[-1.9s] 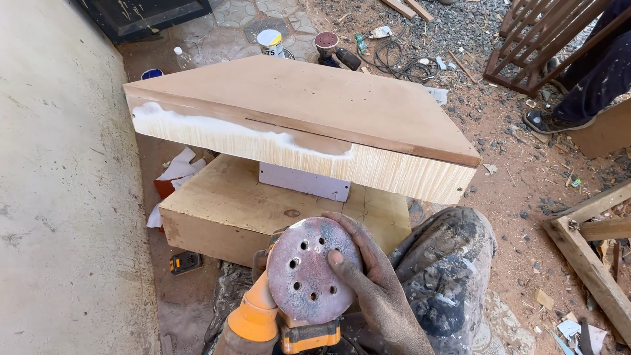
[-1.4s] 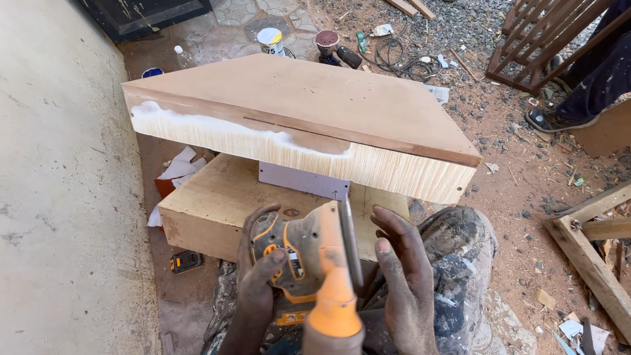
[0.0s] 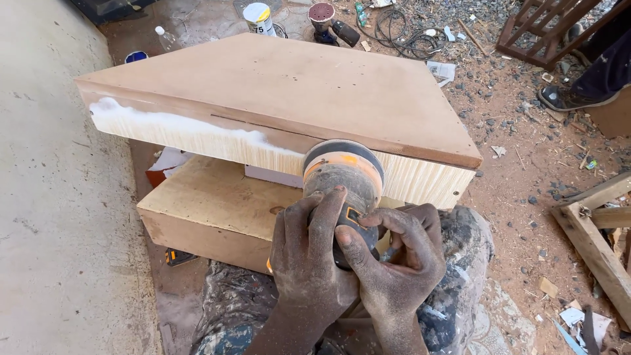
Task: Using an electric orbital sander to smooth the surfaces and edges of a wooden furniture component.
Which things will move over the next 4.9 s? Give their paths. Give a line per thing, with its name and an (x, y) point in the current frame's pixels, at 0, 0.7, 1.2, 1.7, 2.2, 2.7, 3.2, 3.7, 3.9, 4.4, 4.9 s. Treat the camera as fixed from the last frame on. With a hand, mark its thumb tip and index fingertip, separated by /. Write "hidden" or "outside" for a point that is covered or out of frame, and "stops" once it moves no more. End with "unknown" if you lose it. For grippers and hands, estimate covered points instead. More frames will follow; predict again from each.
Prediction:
orange and black orbital sander: (342, 197) (352, 202) (354, 191) (364, 203) (334, 187) (305, 172) (345, 172) (313, 153) (381, 176) (258, 152) (331, 174)
left hand: (346, 228)/(337, 193) (375, 235)/(353, 189) (375, 229)/(359, 183) (390, 242)/(370, 197) (352, 222)/(325, 171) (323, 204)/(286, 156) (372, 204)/(350, 158) (337, 180)/(299, 118) (436, 209)/(409, 154) (274, 156)/(217, 118) (358, 210)/(334, 162)
right hand: (343, 226)/(365, 220) (377, 120)/(365, 106) (379, 117)/(370, 105) (383, 116)/(374, 107) (384, 116)/(375, 107) (386, 111)/(379, 107) (444, 59)/(385, 91) (469, 49)/(390, 77) (498, 41)/(398, 76) (459, 49)/(390, 86) (384, 115)/(387, 107)

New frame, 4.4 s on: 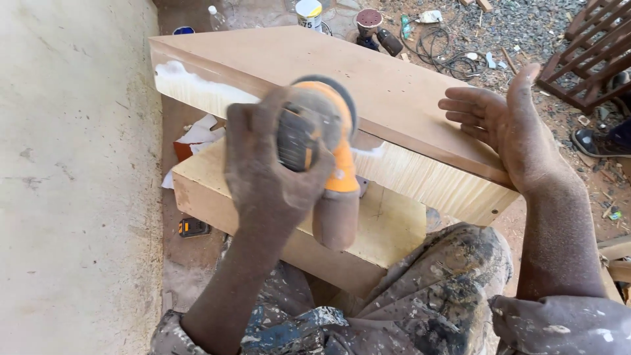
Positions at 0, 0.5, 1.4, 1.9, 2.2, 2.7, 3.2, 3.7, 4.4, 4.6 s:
orange and black orbital sander: (314, 133) (378, 168) (226, 116) (286, 138) (274, 130) (279, 135) (267, 137) (239, 114) (147, 77) (188, 96)
left hand: (324, 141)/(286, 93) (395, 207)/(386, 155) (232, 125)/(183, 81) (295, 170)/(260, 107) (286, 161)/(243, 97) (288, 161)/(244, 103) (272, 150)/(232, 109) (249, 124)/(205, 86) (148, 78)/(99, 40) (204, 96)/(147, 66)
right hand: (529, 68)/(440, 95) (430, 122)/(430, 115) (342, 101)/(346, 82) (366, 118)/(344, 99) (365, 119)/(343, 100) (363, 116)/(344, 97) (343, 99)/(342, 86) (344, 98)/(342, 84) stops

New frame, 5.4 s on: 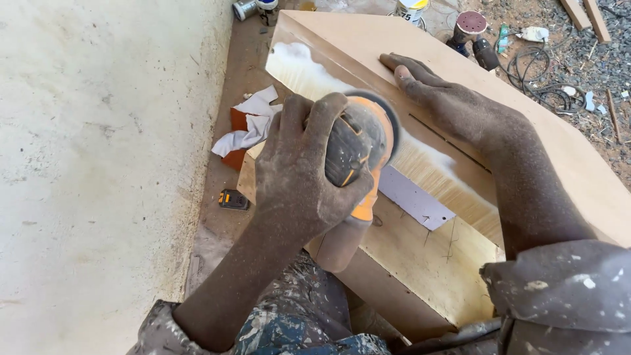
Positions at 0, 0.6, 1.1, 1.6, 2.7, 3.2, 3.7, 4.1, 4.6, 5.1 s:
orange and black orbital sander: (355, 143) (368, 150) (351, 141) (356, 136) (347, 138) (352, 134) (378, 168) (372, 170) (337, 143) (313, 103)
left hand: (368, 170)/(346, 107) (371, 186)/(353, 113) (361, 155)/(329, 103) (362, 158)/(336, 99) (354, 152)/(331, 109) (365, 163)/(337, 98) (378, 203)/(363, 129) (368, 195)/(356, 135) (349, 159)/(319, 111) (324, 120)/(292, 66)
right hand: (400, 74)/(380, 59) (409, 62)/(385, 61) (407, 66)/(381, 62) (410, 63)/(380, 63) (443, 110)/(393, 68) (458, 38)/(386, 55) (453, 36)/(381, 65) (447, 38)/(382, 64) (427, 51)/(378, 66) (409, 58)/(376, 66)

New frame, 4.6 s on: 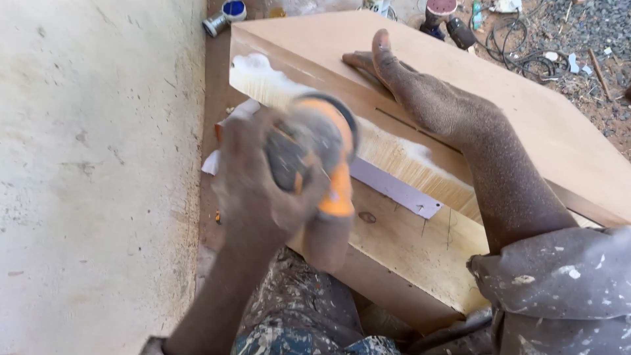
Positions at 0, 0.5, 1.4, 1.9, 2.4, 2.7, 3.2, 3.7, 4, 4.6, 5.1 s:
orange and black orbital sander: (309, 146) (276, 109) (266, 110) (286, 116) (272, 117) (289, 122) (263, 101) (272, 102) (276, 110) (312, 136) (306, 134)
left hand: (325, 160)/(283, 116) (292, 124)/(246, 74) (291, 112)/(233, 75) (301, 120)/(248, 74) (280, 121)/(233, 79) (307, 126)/(252, 82) (292, 107)/(229, 72) (289, 115)/(236, 68) (298, 121)/(243, 80) (322, 159)/(281, 99) (321, 153)/(279, 100)
right hand: (383, 37)/(345, 59) (368, 48)/(343, 59) (366, 50)/(346, 57) (369, 45)/(346, 58) (369, 48)/(346, 54) (370, 48)/(349, 56) (366, 49)/(347, 55) (367, 48)/(345, 57) (364, 53)/(344, 61) (369, 49)/(345, 60) (368, 46)/(345, 55)

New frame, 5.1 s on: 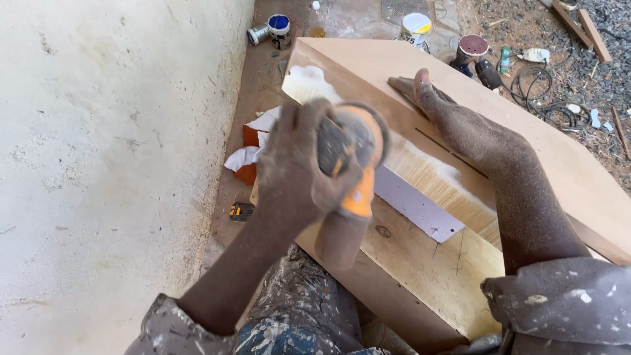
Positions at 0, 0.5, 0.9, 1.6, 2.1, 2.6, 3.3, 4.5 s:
orange and black orbital sander: (347, 143) (342, 125) (349, 126) (338, 129) (360, 144) (363, 162) (365, 148) (320, 143)
left hand: (357, 162)/(329, 109) (356, 140)/(323, 92) (357, 148)/(328, 91) (352, 146)/(320, 100) (365, 167)/(341, 111) (366, 181)/(347, 120) (369, 171)/(347, 107) (327, 148)/(294, 107)
right hand: (418, 74)/(389, 79) (415, 74)/(385, 82) (414, 74)/(386, 82) (413, 76)/(385, 83) (416, 77)/(387, 83) (418, 72)/(387, 81) (418, 71)/(387, 80) (397, 66)/(380, 73)

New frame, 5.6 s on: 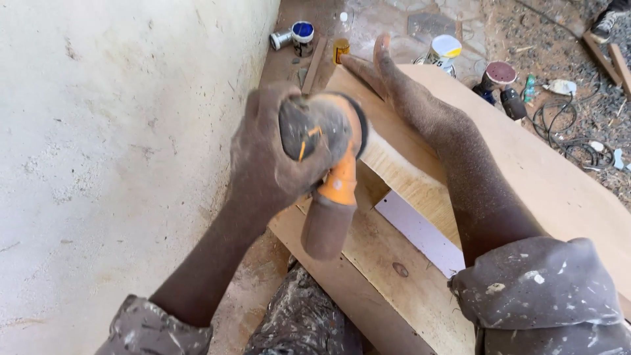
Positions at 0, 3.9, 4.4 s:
orange and black orbital sander: (320, 130) (319, 108) (331, 144)
left hand: (342, 133)/(295, 91) (333, 123)/(298, 80) (340, 149)/(308, 101)
right hand: (409, 83)/(359, 60) (401, 57)/(355, 57) (406, 67)/(358, 60)

